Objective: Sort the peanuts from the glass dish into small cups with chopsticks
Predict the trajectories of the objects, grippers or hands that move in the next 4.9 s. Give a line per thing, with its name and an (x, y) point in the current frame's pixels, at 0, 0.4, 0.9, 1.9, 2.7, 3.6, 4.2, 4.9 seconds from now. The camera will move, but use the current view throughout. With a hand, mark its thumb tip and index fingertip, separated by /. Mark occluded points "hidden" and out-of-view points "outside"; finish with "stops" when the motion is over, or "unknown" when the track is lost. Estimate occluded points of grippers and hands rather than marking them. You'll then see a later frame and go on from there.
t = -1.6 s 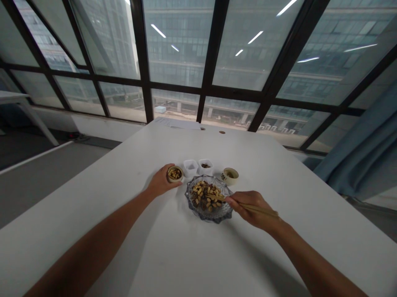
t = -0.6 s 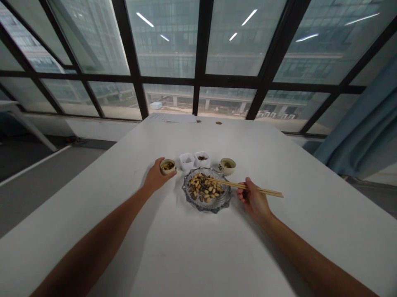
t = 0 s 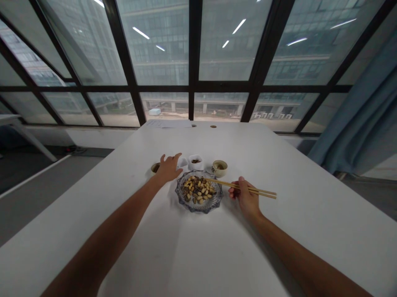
pair of wooden chopsticks: (243, 188) (234, 204) (213, 173) (233, 188) (224, 190) (226, 177) (212, 214) (229, 188)
round olive-green cup: (156, 169) (156, 169) (156, 169) (156, 169) (156, 169) (156, 169) (163, 168) (170, 167)
left hand: (182, 169)/(181, 154) (180, 172)/(183, 157) (181, 173)/(184, 159) (183, 173)/(181, 161) (184, 173)/(181, 163) (184, 174)/(181, 162) (179, 169)/(177, 160) (176, 170)/(173, 160)
right hand: (241, 176)/(234, 184) (221, 196)/(220, 201) (202, 168)/(202, 175) (215, 180)/(220, 193) (210, 185)/(219, 199) (219, 169)/(214, 177) (197, 202)/(200, 205) (214, 181)/(219, 192)

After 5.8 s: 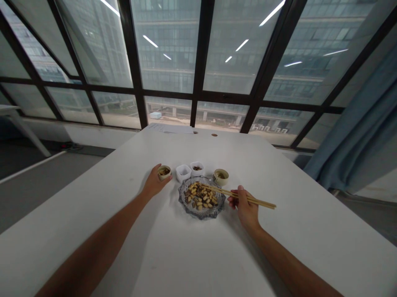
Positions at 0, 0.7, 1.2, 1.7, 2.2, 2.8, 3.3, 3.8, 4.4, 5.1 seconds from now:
pair of wooden chopsticks: (239, 196) (238, 225) (233, 206) (226, 187) (242, 181) (235, 187) (237, 197) (240, 197) (246, 184) (231, 184)
left hand: (170, 176)/(162, 165) (170, 176)/(162, 164) (186, 171)/(187, 161) (195, 173)/(198, 158) (198, 173)/(197, 160) (172, 174)/(168, 166) (170, 175)/(163, 164) (170, 175)/(163, 165) (170, 175)/(163, 165) (171, 182)/(163, 167)
right hand: (239, 185)/(232, 192) (220, 214)/(216, 210) (226, 201)/(221, 202) (220, 183)/(217, 183) (234, 171)/(231, 184) (223, 178)/(225, 193) (222, 192)/(229, 206) (225, 193)/(233, 206) (233, 175)/(232, 187) (235, 175)/(229, 183)

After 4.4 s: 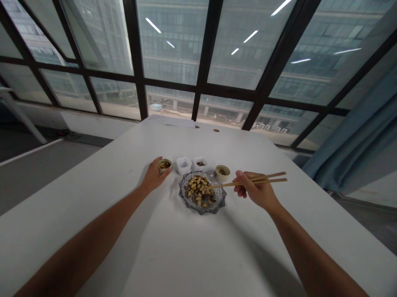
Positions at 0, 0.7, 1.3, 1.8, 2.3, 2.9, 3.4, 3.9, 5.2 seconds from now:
pair of wooden chopsticks: (248, 181) (231, 181) (238, 186) (267, 178) (263, 178) (244, 184) (234, 190) (242, 183) (244, 202)
right hand: (236, 172)/(233, 185) (236, 172)/(229, 180) (236, 175)/(229, 183) (267, 167)/(252, 174) (258, 166)/(248, 177) (232, 176)/(229, 184) (219, 184)/(221, 188) (232, 175)/(230, 183) (225, 191)/(223, 201)

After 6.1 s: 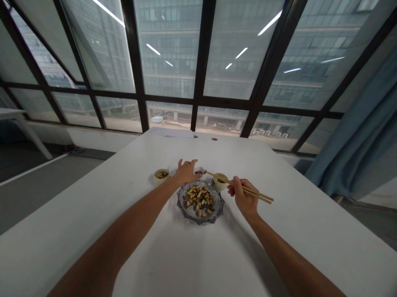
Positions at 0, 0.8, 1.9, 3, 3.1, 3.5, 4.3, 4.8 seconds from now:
pair of wooden chopsticks: (238, 186) (231, 187) (211, 169) (212, 169) (219, 166) (226, 172) (230, 190) (240, 196)
round olive-green cup: (162, 177) (162, 177) (162, 177) (162, 177) (163, 176) (165, 175) (171, 176) (172, 178)
left hand: (201, 175)/(197, 161) (202, 177)/(200, 163) (191, 187)/(189, 174) (184, 183)/(182, 175) (180, 180)/(178, 172) (172, 178)/(166, 167) (175, 182)/(170, 168) (176, 182)/(169, 168)
right hand: (234, 176)/(231, 185) (223, 178)/(220, 186) (202, 165)/(206, 175) (202, 164)/(208, 174) (209, 160)/(213, 171) (217, 164)/(220, 176) (220, 182)/(221, 193) (228, 185)/(227, 196)

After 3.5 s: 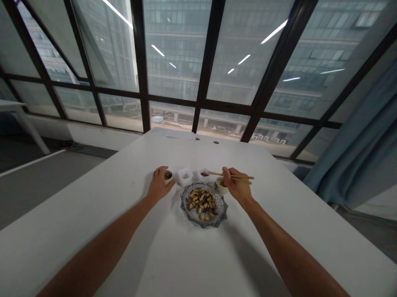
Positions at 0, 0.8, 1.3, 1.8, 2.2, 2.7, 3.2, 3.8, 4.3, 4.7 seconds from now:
pair of wooden chopsticks: (230, 177) (234, 195) (244, 201) (245, 210) (234, 214) (237, 202) (241, 216) (246, 221) (246, 205) (244, 195)
left hand: (174, 179)/(169, 168) (177, 184)/(172, 169) (178, 184)/(171, 169) (177, 184)/(170, 170) (178, 185)/(170, 170) (178, 185)/(170, 170) (178, 185)/(170, 170) (174, 181)/(166, 168) (187, 181)/(189, 166) (196, 177)/(194, 165)
right hand: (222, 168)/(223, 180) (224, 187)/(224, 198) (232, 189)/(230, 201) (230, 196)/(226, 207) (217, 203)/(215, 207) (237, 191)/(231, 200) (229, 203)/(224, 212) (231, 206)/(224, 213) (241, 194)/(233, 200) (241, 184)/(233, 191)

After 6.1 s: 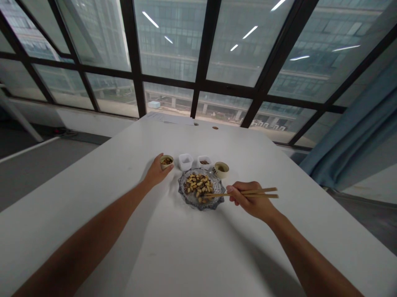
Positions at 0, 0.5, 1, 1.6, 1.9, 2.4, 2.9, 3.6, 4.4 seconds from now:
pair of wooden chopsticks: (241, 194) (241, 193) (236, 184) (240, 179) (244, 179) (247, 181) (209, 171) (223, 181) (233, 182)
left hand: (172, 165)/(164, 155) (172, 166)/(164, 155) (174, 170)/(167, 156) (173, 166)/(164, 155) (180, 164)/(176, 151) (186, 167)/(187, 151) (188, 168)/(188, 154) (181, 164)/(179, 155) (172, 167)/(164, 156)
right hand: (227, 188)/(231, 201) (227, 186)/(230, 199) (236, 172)/(231, 183) (240, 168)/(232, 177) (241, 169)/(233, 177) (240, 171)/(234, 179) (201, 166)/(202, 173) (213, 173)/(214, 184) (239, 171)/(231, 181)

